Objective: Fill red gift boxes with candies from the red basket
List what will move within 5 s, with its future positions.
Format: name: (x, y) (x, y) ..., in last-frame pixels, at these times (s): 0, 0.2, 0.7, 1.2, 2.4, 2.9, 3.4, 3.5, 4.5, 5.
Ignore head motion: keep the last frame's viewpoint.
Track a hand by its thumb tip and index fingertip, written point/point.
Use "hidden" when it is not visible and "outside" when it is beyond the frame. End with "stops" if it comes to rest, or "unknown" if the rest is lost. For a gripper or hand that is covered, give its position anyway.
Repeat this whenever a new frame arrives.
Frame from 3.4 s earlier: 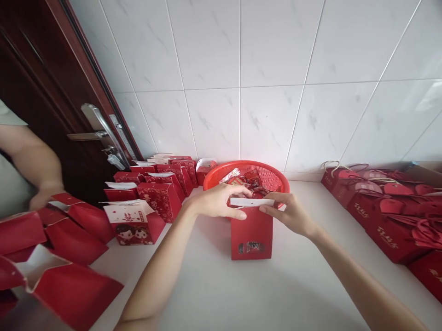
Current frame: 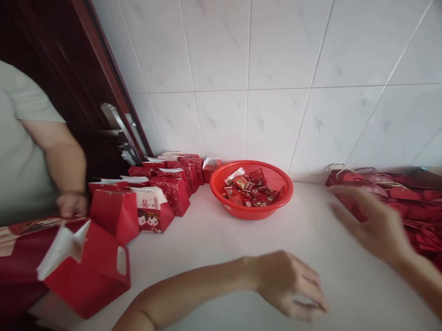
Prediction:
red gift box with window: (88, 268) (88, 268) (144, 253) (189, 241) (245, 237) stops
left hand: (318, 314)/(315, 315) (245, 205)/(252, 207) unknown
right hand: (320, 210)/(316, 199) (265, 248)/(255, 246) (266, 251)/(257, 247) (261, 256)/(258, 231) (257, 263)/(257, 223) (282, 228)/(274, 217) (262, 172)/(263, 171) (260, 169)/(258, 172) (267, 175)/(265, 170) (267, 173)/(269, 168)

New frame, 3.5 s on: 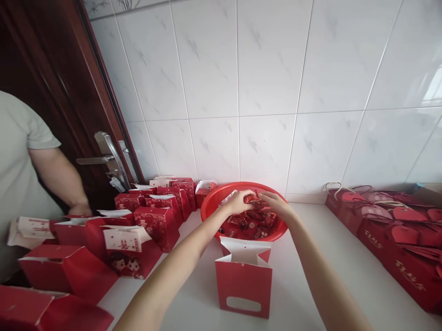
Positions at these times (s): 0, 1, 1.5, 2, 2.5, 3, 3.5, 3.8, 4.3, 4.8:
bunch of red and pink wrapped candies: (258, 198) (265, 198) (264, 198) (264, 197) (268, 194) stops
left hand: (251, 208)/(257, 199) (257, 208)/(254, 201) (251, 203)/(253, 196) (253, 199)/(254, 201) (254, 197)/(253, 198) (254, 201)/(252, 202) (241, 206)/(246, 204) unknown
right hand: (256, 193)/(255, 197) (263, 200)/(261, 193) (263, 198)/(265, 192) (260, 200)/(261, 194) (267, 187)/(268, 190) (261, 194)/(261, 193) stops

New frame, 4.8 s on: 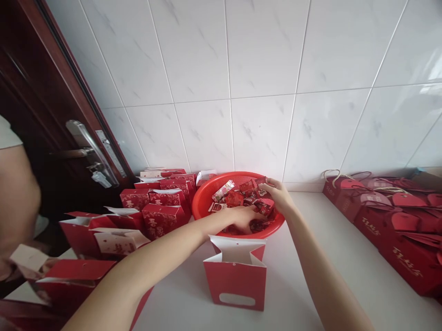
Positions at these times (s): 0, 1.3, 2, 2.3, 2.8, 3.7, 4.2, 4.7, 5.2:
left hand: (251, 235)/(266, 225) (257, 194)/(249, 198) (252, 205)/(258, 191) (254, 204)/(260, 189) (254, 186)/(254, 188) (252, 180)/(255, 181) unknown
right hand: (258, 185)/(259, 184) (262, 177)/(263, 179) (260, 179)/(262, 182) (259, 179)/(260, 180) (259, 180)/(259, 181) (255, 184)/(256, 184) (264, 175)/(265, 177) stops

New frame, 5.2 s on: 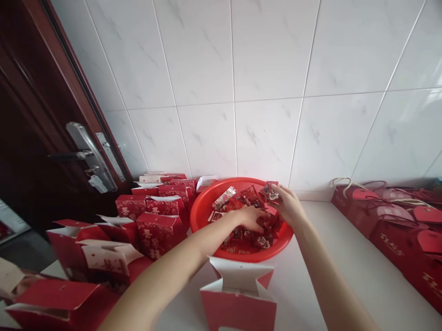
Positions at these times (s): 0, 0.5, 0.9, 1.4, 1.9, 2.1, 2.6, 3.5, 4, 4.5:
bunch of red and pink wrapped candies: (271, 192) (271, 191) (272, 190) (271, 188) (275, 213) (271, 218) (250, 223) (253, 229) (248, 235) (245, 233)
small red wrapped candy: hidden hidden (258, 205) (241, 198) (242, 261) hidden hidden hidden hidden hidden
left hand: (262, 234)/(270, 223) (265, 234)/(265, 230) (264, 215)/(262, 213) (245, 200)/(241, 198) (237, 268)/(248, 268) (231, 273)/(245, 280) (232, 268)/(247, 254) (234, 283)/(244, 239) (234, 281)/(245, 242) (234, 277)/(247, 242)
right hand: (269, 184)/(269, 186) (268, 184)/(268, 186) (271, 183)/(269, 183) (271, 179)/(267, 179) (282, 210)/(282, 212) (276, 216)/(279, 224) (249, 237)/(249, 235) (246, 243)/(257, 244) (246, 246)/(245, 248) (245, 241)/(245, 241)

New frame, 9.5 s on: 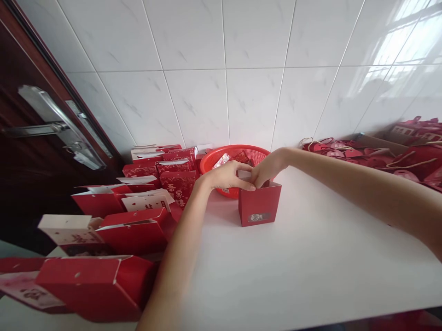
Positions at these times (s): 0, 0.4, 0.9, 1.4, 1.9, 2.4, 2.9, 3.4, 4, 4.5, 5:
red gift box with window: (259, 202) (260, 197) (278, 199) (287, 204) (283, 200) (280, 200) (280, 202) (292, 195) (338, 169) (381, 159) (410, 152)
left hand: (255, 190)/(258, 177) (251, 178)/(262, 176) (264, 174)/(273, 163) (273, 176)/(274, 176) (272, 185)/(270, 178) (270, 182)/(270, 179) (271, 183)/(270, 184) (278, 178)/(276, 183) (280, 182)/(277, 174) (279, 184)/(279, 185) (279, 184)/(279, 186)
right hand: (249, 183)/(251, 174) (277, 169)/(272, 162) (283, 176)/(281, 176) (289, 179)/(285, 178) (291, 181)/(288, 177) (293, 184)/(287, 178) (291, 181)/(288, 187) (299, 178)/(297, 186) (362, 150)/(358, 158) unknown

